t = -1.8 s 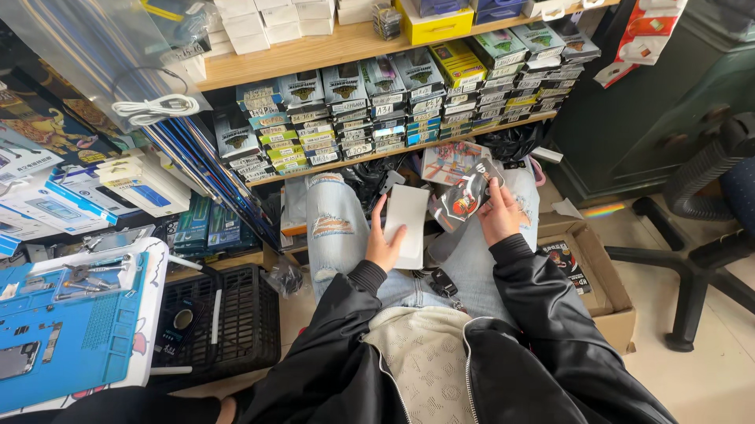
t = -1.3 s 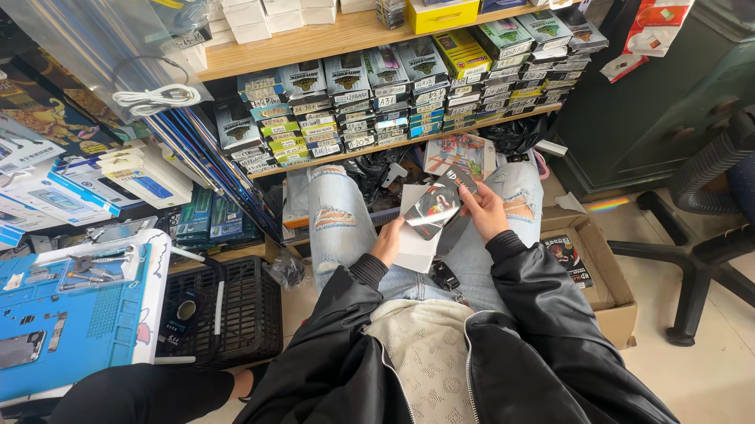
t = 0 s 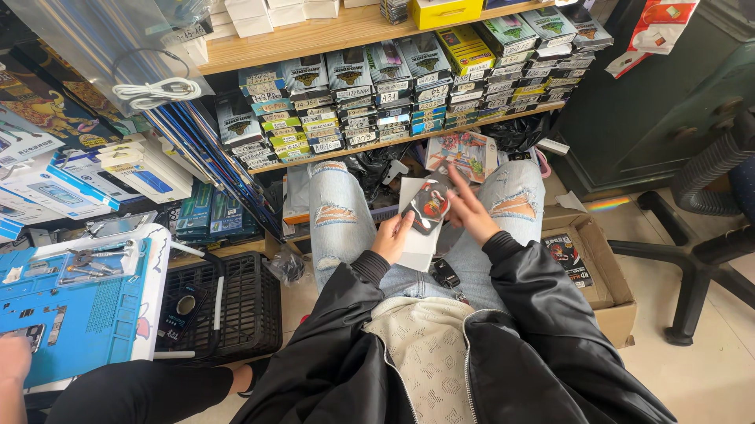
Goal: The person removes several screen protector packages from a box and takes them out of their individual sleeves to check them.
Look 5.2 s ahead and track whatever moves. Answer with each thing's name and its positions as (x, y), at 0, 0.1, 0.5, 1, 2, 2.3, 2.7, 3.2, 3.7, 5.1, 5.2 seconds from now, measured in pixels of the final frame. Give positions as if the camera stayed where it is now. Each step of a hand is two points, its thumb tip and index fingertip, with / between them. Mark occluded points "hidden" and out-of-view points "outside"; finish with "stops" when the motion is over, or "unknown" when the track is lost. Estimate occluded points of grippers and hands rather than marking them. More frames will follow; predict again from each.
left hand: (412, 212)/(421, 221) (409, 210)/(418, 221) (399, 212)/(409, 219) (412, 217)/(419, 227) (405, 216)/(413, 227) (398, 210)/(408, 223) (411, 207)/(419, 225) (398, 205)/(403, 225) (411, 207)/(418, 225) (398, 210)/(404, 226) (398, 211)/(404, 226)
right hand: (449, 193)/(450, 169) (435, 203)/(429, 174) (433, 216)/(417, 217) (445, 192)/(449, 165) (438, 197)/(439, 174) (426, 234)/(410, 222) (453, 189)/(455, 164) (431, 223)/(413, 219) (450, 192)/(454, 167) (426, 230)/(411, 223) (433, 216)/(418, 213)

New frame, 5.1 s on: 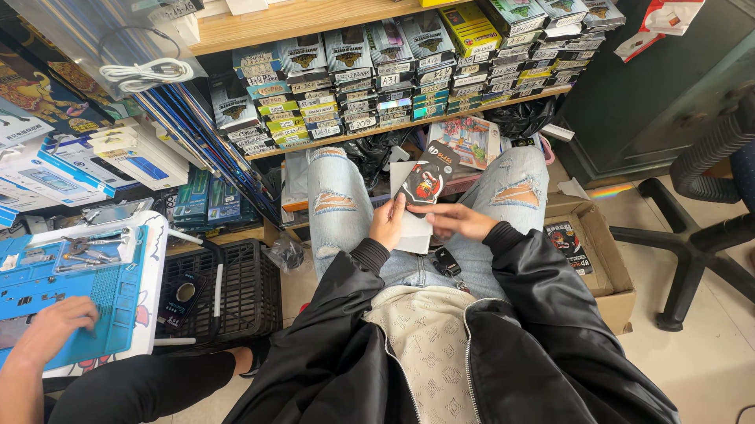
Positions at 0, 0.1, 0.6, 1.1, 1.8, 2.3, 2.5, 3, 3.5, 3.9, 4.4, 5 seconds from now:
black HD Glass screen protector: (426, 178) (427, 179) (433, 183) (418, 172) (434, 187) (435, 185) (440, 187) (435, 185) (427, 175) (442, 178) (580, 189) (586, 227)
white paper sleeve: (412, 219) (412, 220) (415, 221) (406, 215) (416, 225) (416, 223) (418, 224) (416, 222) (413, 216) (421, 221) (419, 200) (426, 200)
left hand: (398, 198)/(404, 214) (398, 198)/(405, 214) (409, 191)/(416, 213) (392, 194)/(399, 212) (414, 196)/(419, 216) (405, 202)/(411, 217) (409, 203)/(414, 216) (405, 200)/(409, 218) (409, 194)/(417, 202) (429, 208)/(426, 212) (422, 208)/(429, 198) (428, 206)/(426, 186)
right hand: (427, 219)/(412, 211) (434, 204)/(419, 201) (457, 176)/(461, 152) (429, 217)/(411, 208) (457, 176)/(458, 154) (423, 217)/(412, 196) (434, 199)/(419, 193) (431, 197)/(426, 174) (445, 183)/(442, 190) (458, 178)/(460, 185) (601, 193)/(600, 196) (603, 229)/(599, 232)

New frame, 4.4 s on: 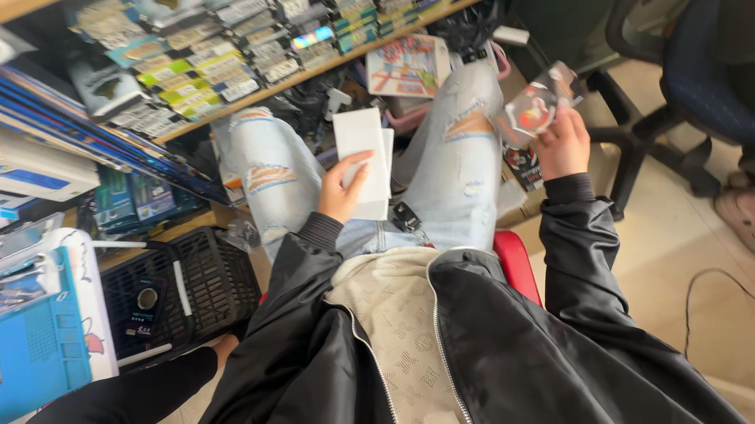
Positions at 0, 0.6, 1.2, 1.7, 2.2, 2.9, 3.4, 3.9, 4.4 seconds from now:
black HD Glass screen protector: (537, 106) (548, 145) (404, 101) (409, 107) (393, 116) (418, 92) (413, 94) (400, 109) (391, 125)
white paper sleeve: (361, 158) (367, 157) (357, 154) (368, 166) (374, 178) (372, 186) stops
white paper sleeve: (381, 188) (384, 193) (379, 203) (377, 213) hidden hidden hidden hidden (354, 146)
left hand: (366, 167)/(372, 152) (371, 164)/(365, 140) (360, 160)/(345, 136) (363, 161)/(364, 164) (373, 167)/(373, 169) stops
right hand: (559, 107)/(558, 111) (565, 143)/(561, 148) (425, 97)/(425, 107) (428, 107)/(431, 112) (415, 113)/(421, 115) (439, 101)/(440, 89) (432, 104)/(434, 92) (418, 112)/(421, 108) (407, 124)/(413, 94)

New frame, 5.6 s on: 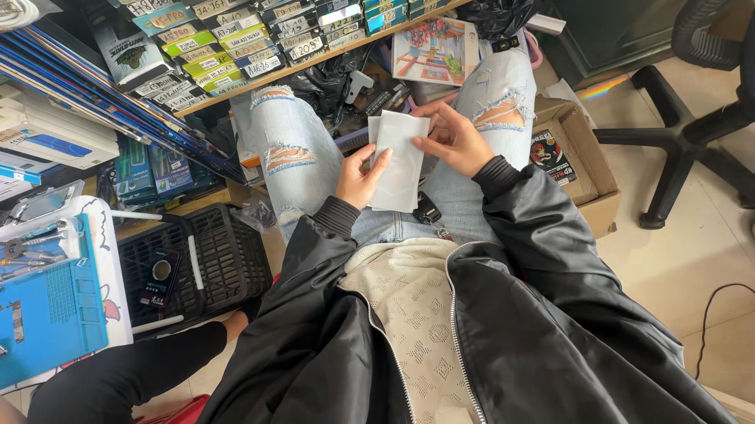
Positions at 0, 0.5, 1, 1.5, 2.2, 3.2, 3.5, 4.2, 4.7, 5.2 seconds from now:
white paper sleeve: (398, 161) (407, 150) (593, 120) hidden hidden hidden hidden hidden hidden hidden
white paper sleeve: (374, 130) (380, 131) (395, 165) (394, 163) (392, 160) (406, 160) (404, 158) (394, 173) (377, 165) (389, 170)
black HD Glass screen protector: hidden hidden hidden hidden hidden (426, 102) (435, 88) (412, 130) (379, 113) (404, 122)
left hand: (390, 153)/(391, 151) (399, 153)/(402, 146) (388, 149)/(399, 149) (387, 152)/(398, 143) (387, 151)/(380, 122) (407, 160)/(403, 161) (404, 158)/(399, 161) (387, 150)/(392, 162) (360, 141)/(369, 144) (375, 148)/(386, 150)
right hand: (413, 141)/(412, 114) (411, 138)/(410, 119) (611, 126)/(609, 115) (545, 201)/(540, 207) (412, 113)/(408, 110) (439, 94)/(436, 108) (457, 84)/(458, 101) (425, 110)/(442, 72) (390, 168)/(370, 146) (417, 115)/(401, 105)

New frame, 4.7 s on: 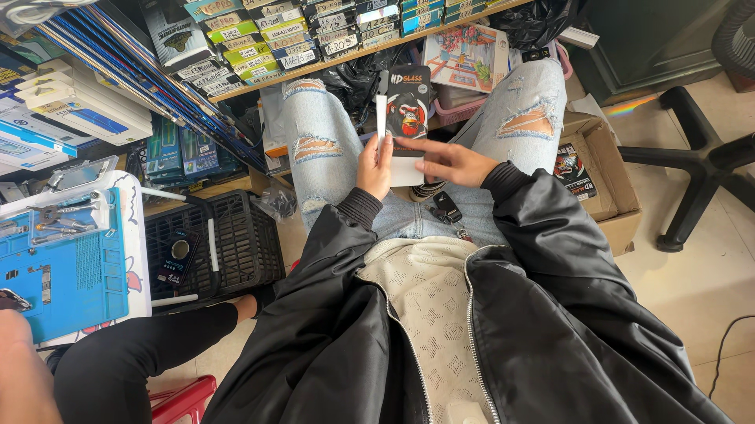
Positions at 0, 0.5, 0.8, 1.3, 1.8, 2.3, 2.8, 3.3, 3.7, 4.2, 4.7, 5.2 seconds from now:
white paper sleeve: (400, 163) (412, 167) (416, 171) (409, 167) (416, 172) (403, 162) (412, 168) (397, 160) (398, 163) (413, 171) (402, 164) (405, 163)
black HD Glass screen protector: (408, 111) (432, 121) (437, 128) (427, 122) (439, 133) (418, 114) (432, 124) (406, 108) (413, 107) (437, 130) (416, 112) (420, 114)
left hand: (386, 137)/(394, 141) (401, 145)/(411, 148) (412, 146)/(414, 160) (398, 141)/(411, 145) (409, 150)/(418, 148) (391, 141)/(399, 137) (403, 144)/(411, 140) (381, 137)/(386, 134) (386, 136)/(391, 132) (409, 146)/(416, 151) (388, 138)/(398, 139) (390, 139)/(396, 137)
right hand: (415, 165)/(397, 142) (446, 114)/(431, 104) (454, 109)/(453, 76) (418, 161)/(400, 139) (456, 103)/(458, 74) (418, 170)/(398, 152) (455, 107)/(454, 77) (418, 161)/(402, 129) (419, 167)/(400, 160) (459, 103)/(465, 67) (417, 169)/(397, 148) (429, 136)/(417, 137)

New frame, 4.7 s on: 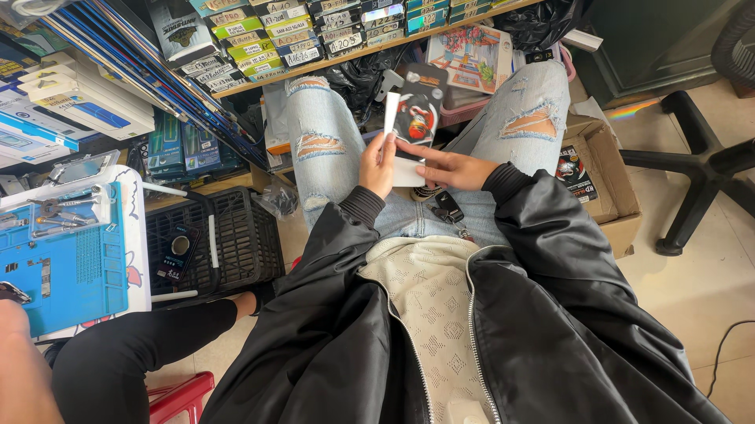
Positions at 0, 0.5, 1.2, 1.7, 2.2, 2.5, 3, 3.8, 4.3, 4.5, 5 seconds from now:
white paper sleeve: (403, 163) (406, 162) (413, 185) (415, 166) (416, 166) (419, 168) (418, 168) (417, 167) (415, 167) (414, 167) (414, 144)
black HD Glass screen protector: (419, 111) (423, 113) (428, 141) (504, 77) (478, 83) (479, 85) (475, 89) (469, 91) (456, 101) (446, 108) hidden
left hand: (390, 137)/(401, 138) (393, 138)/(399, 136) (415, 138)/(423, 151) (419, 144)/(416, 156) (419, 143)/(420, 145) (419, 146)/(421, 147) (418, 144)/(422, 147) (413, 145)/(417, 144) (414, 144)/(416, 141) (414, 140)/(409, 158) (408, 116)/(414, 115)
right hand: (419, 168)/(400, 146) (432, 135)/(420, 136) (424, 141)/(425, 137) (510, 76)/(521, 63) (482, 81)/(499, 61) (483, 83)/(499, 63) (478, 91)/(490, 72) (472, 92)/(482, 74) (447, 109)/(458, 93) (443, 119)/(465, 78) (417, 139)/(425, 90)

